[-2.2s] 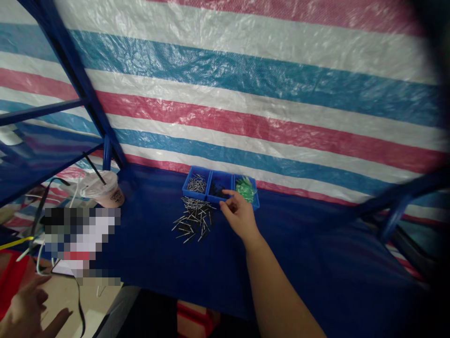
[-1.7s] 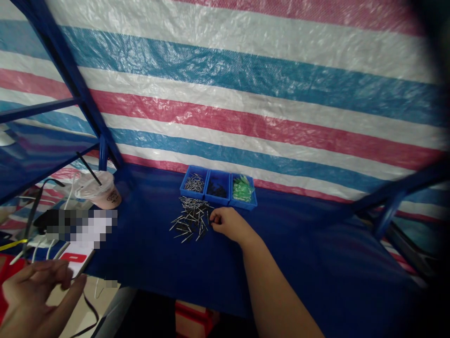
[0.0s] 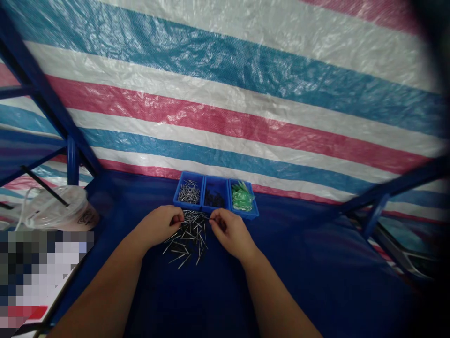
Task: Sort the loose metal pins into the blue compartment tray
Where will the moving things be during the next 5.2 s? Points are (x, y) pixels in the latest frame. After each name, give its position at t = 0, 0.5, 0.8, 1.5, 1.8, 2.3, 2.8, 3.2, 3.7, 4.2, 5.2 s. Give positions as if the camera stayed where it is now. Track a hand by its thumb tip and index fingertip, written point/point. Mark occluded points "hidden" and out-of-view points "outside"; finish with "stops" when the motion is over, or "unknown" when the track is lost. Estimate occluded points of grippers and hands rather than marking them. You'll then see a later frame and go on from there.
black metal pin: (206, 217) (218, 199) hidden hidden hidden hidden hidden hidden hidden hidden hidden
silver metal pin: hidden hidden hidden (197, 217) (205, 213) (201, 217) (190, 199) hidden hidden hidden hidden
left hand: (179, 222)/(182, 223) (177, 223)/(180, 222) (177, 223)/(178, 224) (192, 219)/(191, 220) (185, 199)/(178, 200) (195, 213)/(196, 208) (188, 200)/(186, 205) (184, 200)/(178, 211) (177, 222)/(180, 218) (173, 220)/(175, 222) (190, 207)/(190, 200)
right hand: (213, 221)/(211, 220) (224, 203)/(224, 202) (230, 204)/(232, 200) (205, 221)/(201, 217) (212, 216)/(210, 216) (209, 218)/(207, 218) (212, 217)/(211, 213) (211, 235)/(206, 228) (215, 219)/(216, 220) (213, 216)/(212, 216) (211, 231)/(205, 230)

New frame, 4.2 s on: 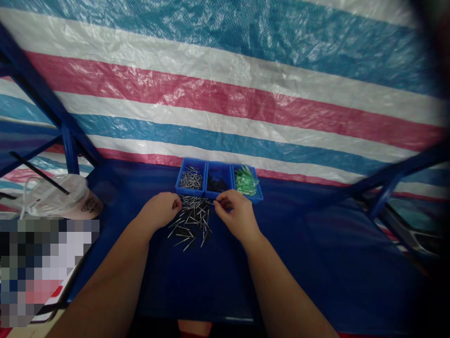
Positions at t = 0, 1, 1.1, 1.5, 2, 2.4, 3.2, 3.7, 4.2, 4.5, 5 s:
black metal pin: hidden hidden hidden (207, 208) (221, 190) hidden hidden hidden hidden hidden hidden
silver metal pin: hidden hidden hidden hidden hidden (192, 210) (188, 187) (202, 175) hidden hidden hidden
silver metal pin: hidden hidden hidden hidden hidden hidden hidden hidden (209, 205) (208, 181) hidden
left hand: (177, 208)/(179, 211) (194, 195)/(194, 188) (197, 203)/(199, 198) (201, 210)/(206, 205) (191, 216)/(194, 212) (188, 213)/(190, 214) (187, 189)/(185, 190) (198, 175)/(197, 176) (179, 183)/(176, 185) (182, 195)/(181, 197) (182, 215)/(186, 211)
right hand: (217, 203)/(216, 203) (215, 218)/(209, 217) (215, 217)/(209, 216) (212, 212)/(211, 211) (226, 195)/(224, 190) (217, 215)/(211, 213) (216, 220)/(213, 221) (215, 220)/(213, 222) (215, 210)/(213, 208) (206, 191)/(205, 179) (212, 215)/(210, 214)

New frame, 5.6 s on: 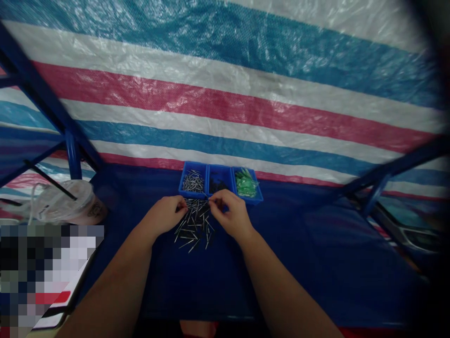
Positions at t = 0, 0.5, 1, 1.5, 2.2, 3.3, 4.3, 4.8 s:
left hand: (187, 208)/(187, 210) (189, 200)/(184, 202) (189, 186)/(190, 176) (175, 184)/(178, 181) (177, 205)/(179, 206) (183, 205)/(185, 204) (184, 193)/(183, 194) (175, 176)/(179, 172)
right hand: (211, 202)/(209, 202) (213, 207)/(208, 204) (211, 214)/(206, 213) (209, 209)/(204, 210) (211, 206)/(207, 202) (207, 210)/(204, 210) (220, 210)/(217, 206) (221, 209)/(220, 210)

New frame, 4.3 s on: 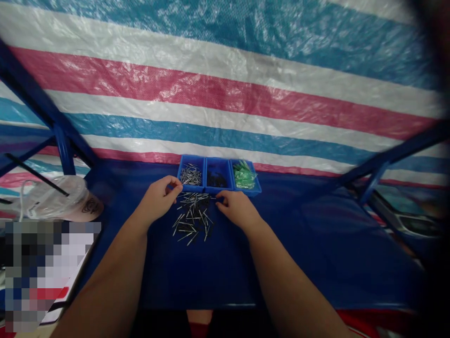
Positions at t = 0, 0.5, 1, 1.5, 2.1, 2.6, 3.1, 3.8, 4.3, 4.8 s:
silver metal pin: hidden hidden hidden hidden (202, 197) (199, 180) hidden hidden hidden hidden
left hand: (182, 187)/(180, 188) (172, 170)/(176, 166) (177, 199)/(177, 198) (174, 194)/(174, 200) (168, 173)/(170, 179) (182, 202)/(183, 200) (182, 196)/(182, 200) (166, 175)/(168, 181) (162, 164)/(162, 160) (162, 159)/(162, 160)
right hand: (219, 203)/(216, 199) (220, 203)/(219, 204) (210, 194)/(212, 193) (209, 201)/(205, 197) (209, 199)/(208, 199) (201, 185)/(204, 182) (211, 202)/(210, 202) (214, 203)/(213, 204) (213, 205)/(212, 207) (213, 209)/(212, 211)

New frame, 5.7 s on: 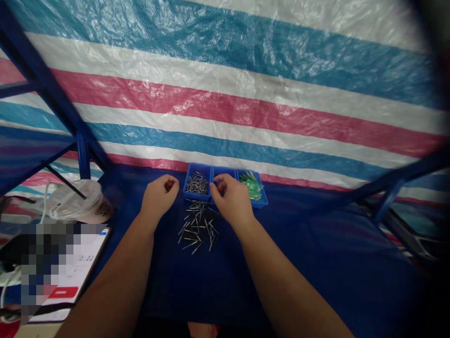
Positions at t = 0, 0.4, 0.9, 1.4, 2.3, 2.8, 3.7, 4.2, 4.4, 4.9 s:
silver metal pin: hidden hidden hidden hidden hidden (192, 220) (200, 194) hidden hidden hidden
left hand: (177, 184)/(178, 185) (192, 210)/(190, 206) (192, 205)/(191, 207) (184, 190)/(180, 196) (190, 194)/(189, 195) (191, 190)/(189, 187) (180, 224)/(179, 216) (180, 213)/(181, 212) (194, 181)/(190, 175) (186, 219)/(184, 218)
right hand: (212, 184)/(213, 182) (215, 214)/(213, 212) (215, 212)/(213, 212) (212, 210)/(208, 211) (207, 216)/(203, 214) (195, 221)/(194, 222) (207, 197)/(204, 194) (219, 232)/(217, 231) (214, 231)/(215, 229) (215, 229)/(214, 229)

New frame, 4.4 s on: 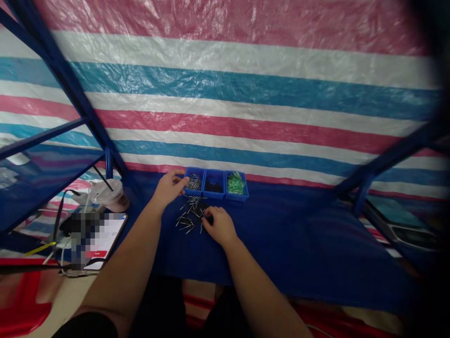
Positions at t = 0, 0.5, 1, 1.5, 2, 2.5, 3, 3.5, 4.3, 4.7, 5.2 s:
silver metal pin: hidden hidden hidden (202, 214) (194, 182) hidden hidden hidden hidden hidden hidden
silver metal pin: hidden hidden hidden hidden hidden hidden hidden hidden (183, 204) (184, 192) hidden
silver metal pin: hidden hidden hidden hidden hidden hidden hidden hidden (203, 220) (206, 212) (202, 197)
left hand: (188, 178)/(185, 174) (183, 206)/(182, 207) (177, 219)/(178, 219) (179, 215)/(179, 217) (179, 216)/(177, 221) (179, 186)/(178, 195) (181, 204)/(181, 203) (178, 214)/(182, 215) (181, 208)/(180, 206) (179, 195)/(179, 197) (185, 197)/(186, 197)
right hand: (205, 218)/(206, 216) (207, 217)/(206, 217) (208, 219)/(207, 218) (208, 217)/(206, 216) (198, 184)/(199, 181) (207, 216)/(206, 214) (208, 199)/(206, 199) (208, 209)/(204, 208) (210, 219)/(207, 219) (212, 214)/(210, 215) (209, 198)/(207, 198)

